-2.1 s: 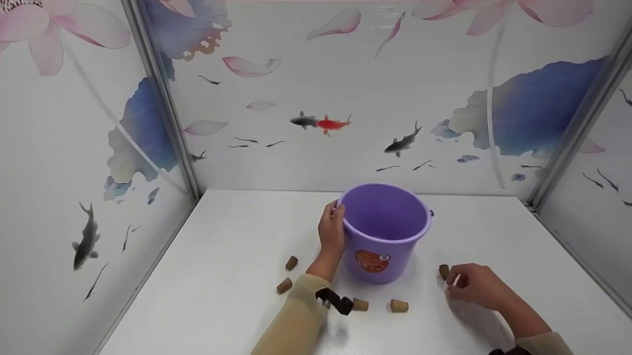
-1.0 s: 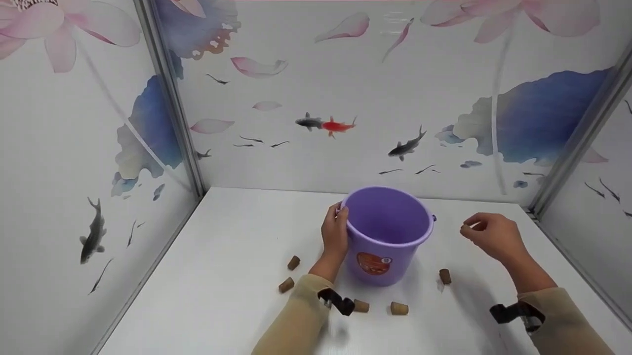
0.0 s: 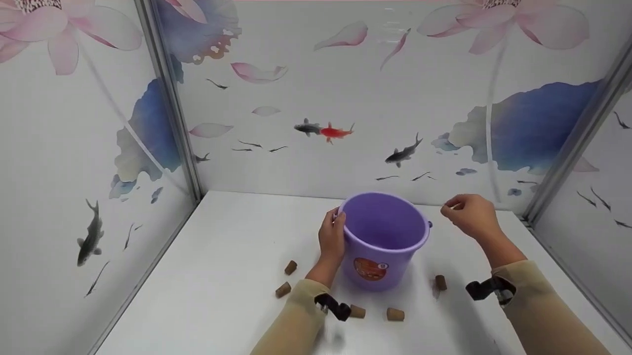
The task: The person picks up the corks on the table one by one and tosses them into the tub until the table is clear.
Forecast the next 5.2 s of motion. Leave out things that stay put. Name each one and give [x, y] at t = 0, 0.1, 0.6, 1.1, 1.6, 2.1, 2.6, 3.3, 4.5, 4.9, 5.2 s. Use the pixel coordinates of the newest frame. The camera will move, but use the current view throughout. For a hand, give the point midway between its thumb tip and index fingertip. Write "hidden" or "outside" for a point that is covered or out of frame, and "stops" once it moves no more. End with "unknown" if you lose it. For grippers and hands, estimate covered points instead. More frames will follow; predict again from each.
small brown cork: [446, 209] [441, 206] [426, 202] [409, 202] [397, 205] [393, 208] hidden hidden hidden hidden hidden
right hand: [446, 210] [441, 207] [428, 203] [411, 202] [398, 205] [395, 209] [396, 210] [417, 209] [450, 239] [448, 248] [447, 251]

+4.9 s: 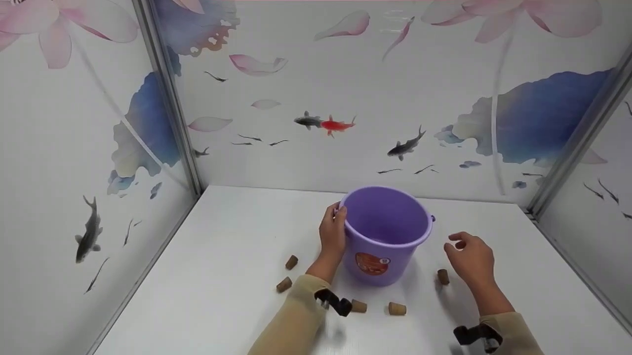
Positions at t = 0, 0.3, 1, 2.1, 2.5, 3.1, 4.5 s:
right hand: [451, 242] [451, 245] [451, 252] [443, 266] [442, 269] [442, 274] [448, 268]

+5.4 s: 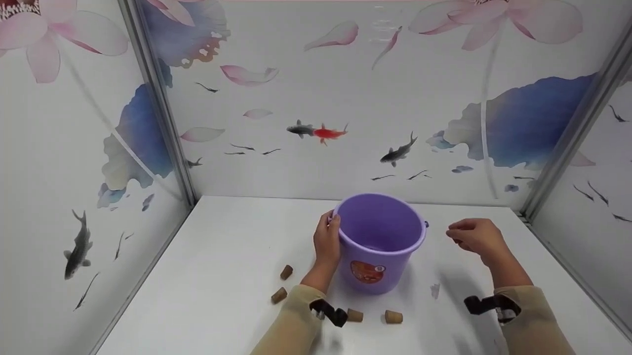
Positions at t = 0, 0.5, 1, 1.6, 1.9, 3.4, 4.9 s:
dark brown cork: [455, 235] [446, 224] [442, 213] [429, 205] [423, 203] [389, 209] hidden
right hand: [450, 232] [442, 220] [437, 209] [425, 203] [419, 203] [387, 210] [403, 217]

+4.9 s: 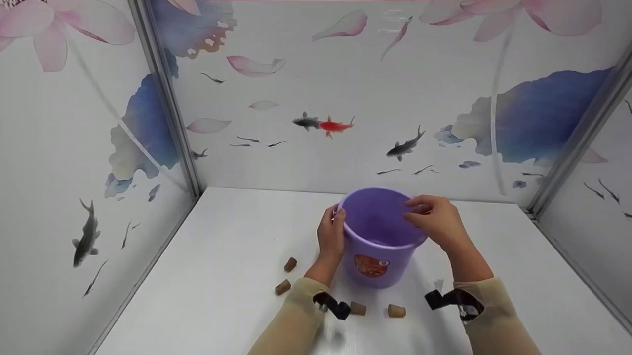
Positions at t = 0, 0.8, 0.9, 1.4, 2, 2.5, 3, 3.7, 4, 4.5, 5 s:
right hand: [409, 211] [411, 238] [411, 241] [418, 252] [420, 265] [411, 275] [410, 279] [403, 287] [400, 290] [396, 296] [393, 301]

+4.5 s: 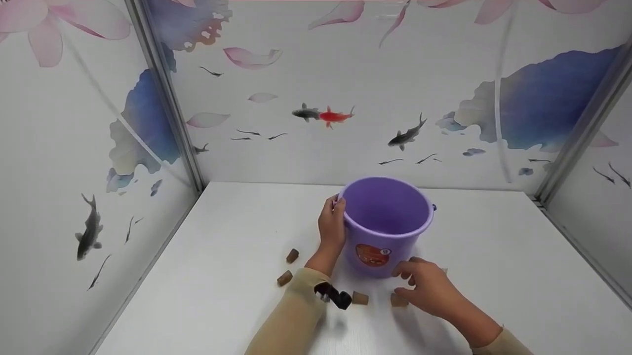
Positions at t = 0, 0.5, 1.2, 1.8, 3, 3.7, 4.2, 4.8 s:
tan cork: [399, 300] [399, 300] [399, 300] [398, 298] [396, 295] [398, 292] [407, 290] [433, 272]
right hand: [399, 285] [395, 290] [395, 294] [395, 297] [398, 297] [399, 297] [405, 293] [431, 273]

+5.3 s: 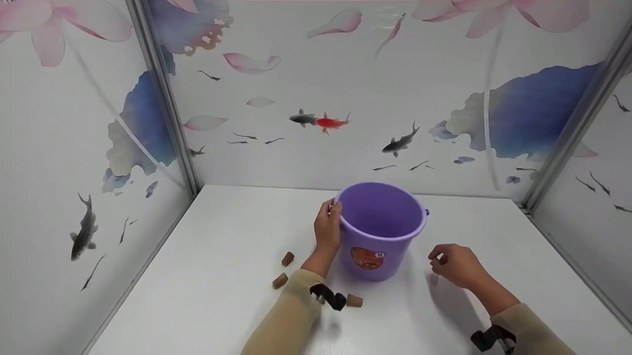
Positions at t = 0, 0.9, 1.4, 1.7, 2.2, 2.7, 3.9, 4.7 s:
tan cork: [436, 262] [447, 237] [451, 223] [450, 215] [443, 203] [426, 199] [400, 193] [388, 193]
right hand: [434, 263] [445, 237] [448, 223] [447, 215] [440, 203] [424, 197] [398, 193] [385, 193]

